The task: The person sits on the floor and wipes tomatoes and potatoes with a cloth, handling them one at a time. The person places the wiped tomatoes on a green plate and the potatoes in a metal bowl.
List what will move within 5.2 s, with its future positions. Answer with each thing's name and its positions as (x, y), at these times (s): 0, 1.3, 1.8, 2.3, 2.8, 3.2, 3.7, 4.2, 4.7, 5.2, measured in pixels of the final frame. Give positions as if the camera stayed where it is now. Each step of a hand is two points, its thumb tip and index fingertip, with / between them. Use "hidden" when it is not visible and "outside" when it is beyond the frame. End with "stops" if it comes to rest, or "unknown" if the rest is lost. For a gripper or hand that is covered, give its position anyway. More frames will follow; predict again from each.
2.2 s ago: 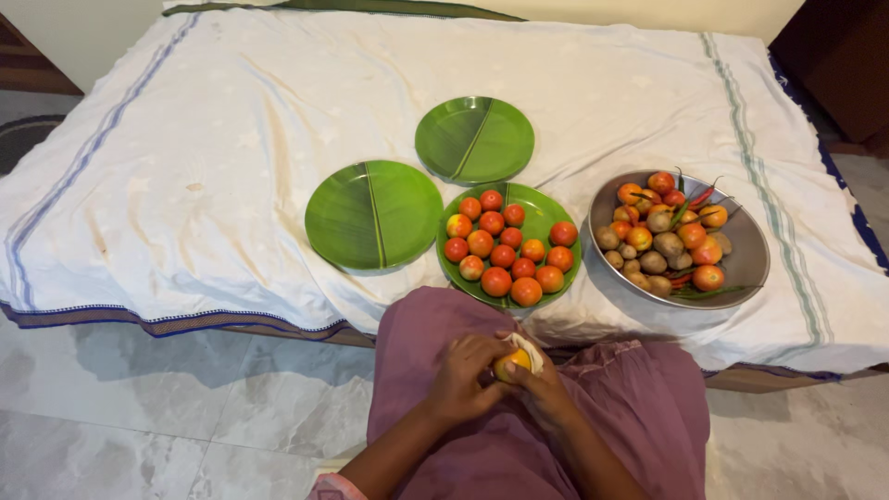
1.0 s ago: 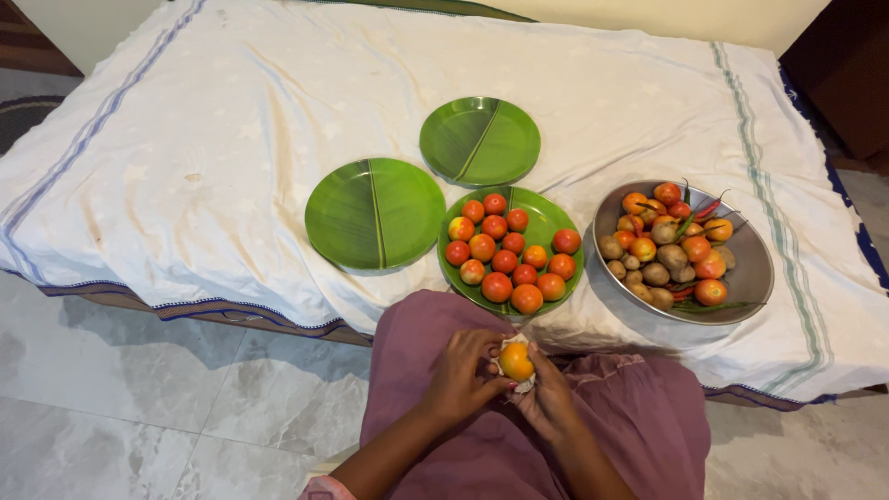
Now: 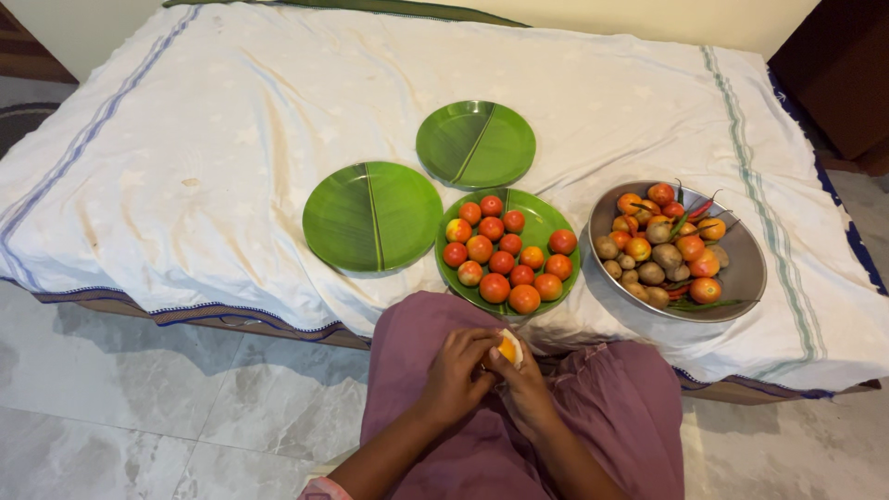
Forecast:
small white wiping cloth: (515, 346) (516, 347) (509, 377) (506, 375) (491, 370) (507, 355) (512, 356) (513, 354) (511, 366) (518, 347)
left hand: (494, 376)/(497, 339) (497, 378)/(499, 341) (504, 380)/(501, 334) (507, 391)/(500, 343) (503, 386)/(498, 339) (501, 380)/(494, 337) (495, 379)/(495, 343) (496, 380)/(497, 343) (501, 364)/(498, 331) (507, 362)/(494, 330)
right hand: (496, 350)/(496, 329) (501, 350)/(494, 331) (530, 345)/(500, 343) (527, 349)/(500, 343) (517, 352)/(493, 345) (517, 350)/(494, 339) (517, 351)/(497, 339) (494, 355)/(493, 340) (524, 343)/(504, 334) (524, 343)/(506, 333)

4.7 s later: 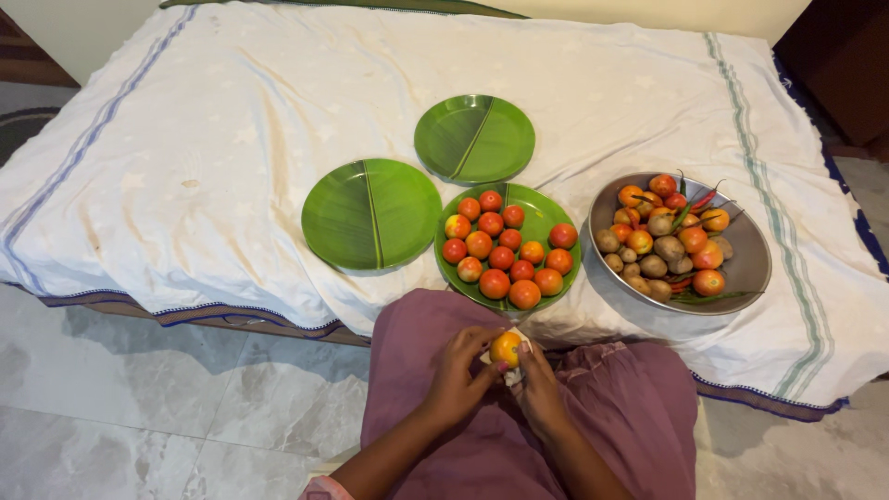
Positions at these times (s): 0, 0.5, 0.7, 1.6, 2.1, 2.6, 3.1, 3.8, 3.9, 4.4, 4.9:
yellow-orange tomato: (506, 349) (504, 346) (502, 346) (502, 344) (496, 344) (504, 354) (498, 356) (507, 361) (504, 368) (504, 376) (519, 377)
small white wiping cloth: (515, 367) (522, 348) (521, 347) (516, 354) (518, 343) (520, 344) (513, 347) (517, 348) (515, 354) (509, 357) (520, 364)
left hand: (504, 366)/(500, 332) (510, 364)/(496, 332) (508, 366)/(495, 331) (503, 364)/(491, 325) (501, 367)/(489, 326) (494, 375)/(498, 337) (487, 371)/(494, 339) (499, 386)/(502, 351) (495, 392)/(501, 357) (492, 393)/(502, 368) (506, 403)/(516, 379)
right hand: (528, 344)/(507, 334) (528, 343)/(510, 333) (525, 343)/(510, 331) (524, 343)/(501, 334) (517, 341)/(506, 328) (500, 355)/(512, 325) (487, 361)/(506, 323) (498, 369)/(498, 337) (492, 373)/(499, 338) (491, 388)/(494, 343) (503, 393)/(491, 362)

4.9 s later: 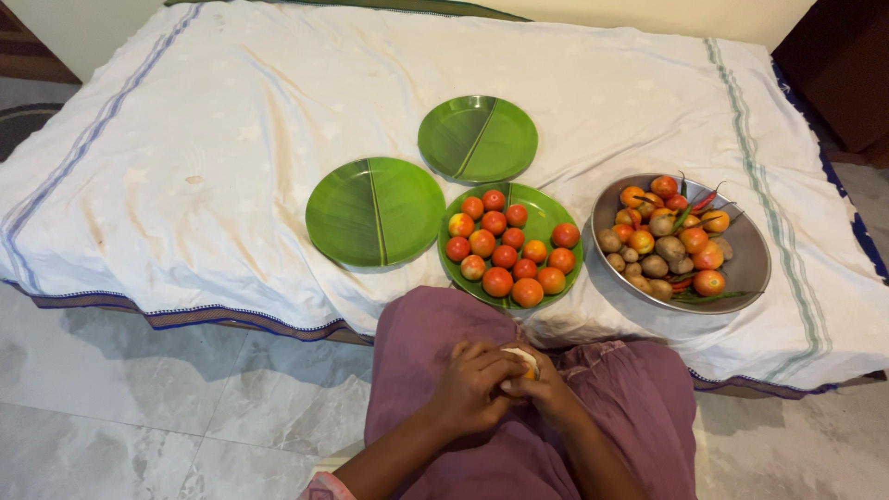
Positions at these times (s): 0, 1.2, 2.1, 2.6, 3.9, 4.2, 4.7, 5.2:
yellow-orange tomato: (524, 371) (520, 366) (519, 351) (509, 348) (518, 342) stops
small white wiping cloth: (525, 358) (527, 348) (519, 331) (524, 347) (527, 355) (523, 362) (520, 364) (527, 343)
left hand: (511, 396)/(522, 372) (526, 385)/(522, 345) (517, 379)/(514, 339) (513, 373)/(501, 328) (514, 367)/(504, 329) (513, 365)/(506, 330) (514, 370)/(519, 332) (508, 373)/(509, 331)
right hand: (508, 387)/(496, 356) (531, 350)/(509, 338) (531, 334)/(512, 322) (527, 332)/(515, 318) (535, 333)/(514, 320) (536, 333)/(512, 323) (532, 337)/(511, 328) (510, 343)/(506, 323)

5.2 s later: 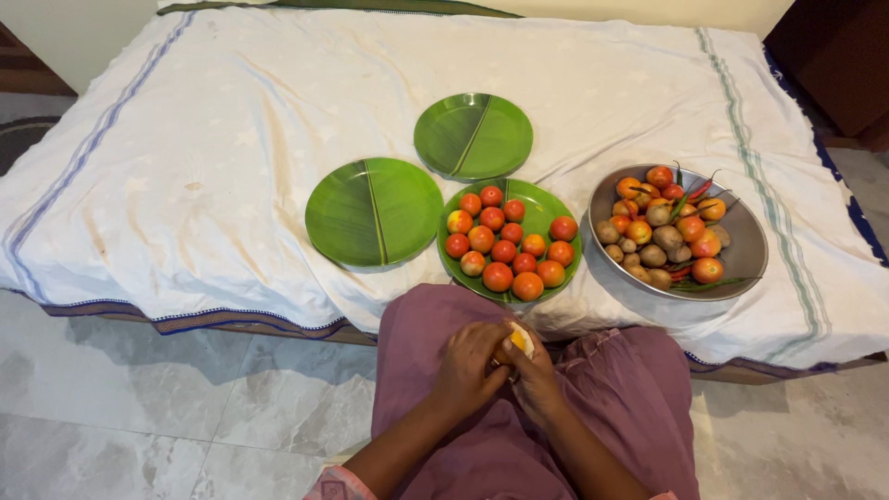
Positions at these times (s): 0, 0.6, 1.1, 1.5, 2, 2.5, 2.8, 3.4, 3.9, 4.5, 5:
small white wiping cloth: (525, 339) (521, 361) (524, 360) (525, 337) (523, 337) (519, 356) (520, 352) (521, 342) (514, 362) (519, 358) (523, 336)
left hand: (507, 369)/(506, 327) (513, 361)/(501, 323) (519, 369)/(507, 325) (512, 368)/(504, 327) (500, 363)/(497, 328) (508, 361)/(503, 318) (506, 363)/(505, 322) (499, 366)/(506, 329) (511, 361)/(502, 320) (508, 351)/(500, 317) (509, 362)/(506, 327)
right hand: (509, 340)/(504, 320) (539, 328)/(514, 320) (538, 330)/(514, 320) (523, 335)/(509, 318) (505, 345)/(511, 317) (529, 331)/(506, 324) (528, 329)/(505, 317) (495, 354)/(505, 321) (526, 331)/(503, 318) (532, 331)/(507, 326) (519, 338)/(507, 321)

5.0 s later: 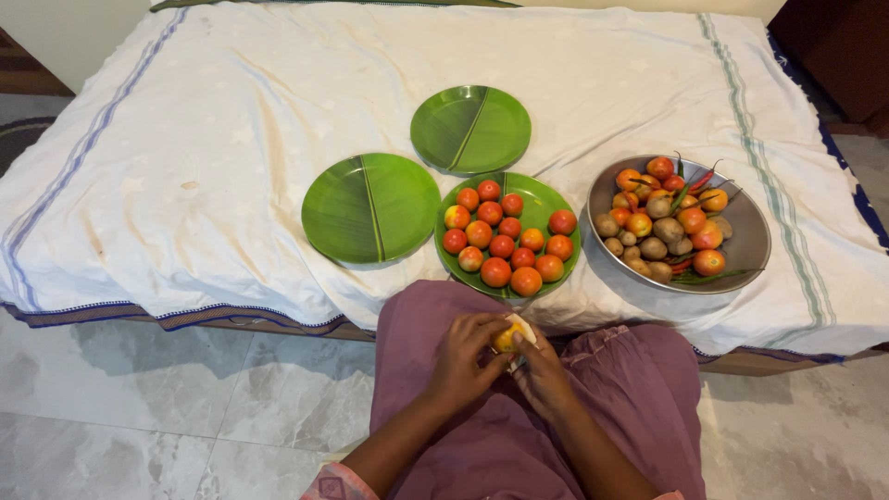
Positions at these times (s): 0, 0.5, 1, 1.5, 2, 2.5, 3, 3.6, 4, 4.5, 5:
small white wiping cloth: (524, 331) (524, 329) (518, 351) (522, 333) (518, 344) (523, 341) stops
left hand: (509, 358)/(505, 323) (509, 354)/(502, 315) (510, 352)/(499, 315) (506, 358)/(502, 319) (509, 358)/(498, 318) (505, 372)/(504, 330) (508, 368)/(497, 328) (509, 373)/(503, 329) (508, 369)/(500, 328) (505, 363)/(500, 337) (505, 356)/(510, 345)
right hand: (519, 333)/(507, 316) (523, 329)/(505, 314) (529, 329)/(507, 322) (517, 334)/(504, 317) (522, 333)/(501, 318) (497, 357)/(502, 326) (509, 346)/(504, 324) (506, 350)/(505, 326) (508, 351)/(506, 328) (500, 368)/(505, 329) (503, 369)/(503, 330)

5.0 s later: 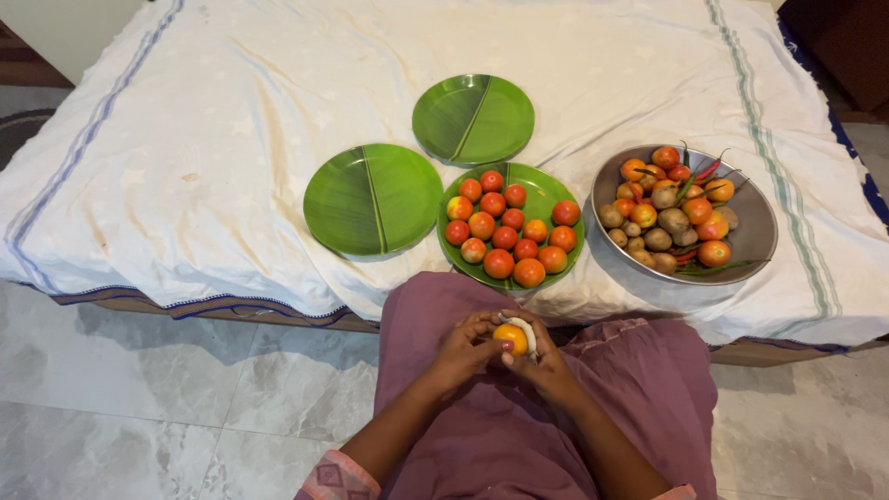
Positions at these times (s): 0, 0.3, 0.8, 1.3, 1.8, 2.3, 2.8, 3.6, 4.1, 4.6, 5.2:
yellow-orange tomato: (510, 339) (518, 339) (519, 326) (510, 326) (514, 336) (512, 347) (515, 352) (512, 365) (515, 364) (518, 359) (513, 347)
small white wiping cloth: (528, 333) (536, 333) (537, 322) (530, 330) (529, 329) (527, 337) (527, 359) (529, 356) (530, 348) (527, 345) (524, 357)
left hand: (507, 344)/(512, 333) (509, 343)/(518, 328) (513, 334)/(504, 317) (516, 342)/(509, 308) (514, 355)/(507, 325) (514, 364)/(508, 337) (522, 371)/(509, 340) (517, 389)/(518, 350) (521, 383)/(515, 342) (525, 380)/(516, 335) (516, 373)/(505, 320)
right hand: (505, 357)/(506, 318) (509, 363)/(514, 315) (521, 334)/(520, 303) (532, 325)/(508, 310) (527, 326)/(516, 311) (526, 335)/(513, 319) (530, 333)/(520, 316) (512, 365)/(497, 358) (518, 345)/(498, 335) (513, 347)/(498, 337) (522, 335)/(502, 328)

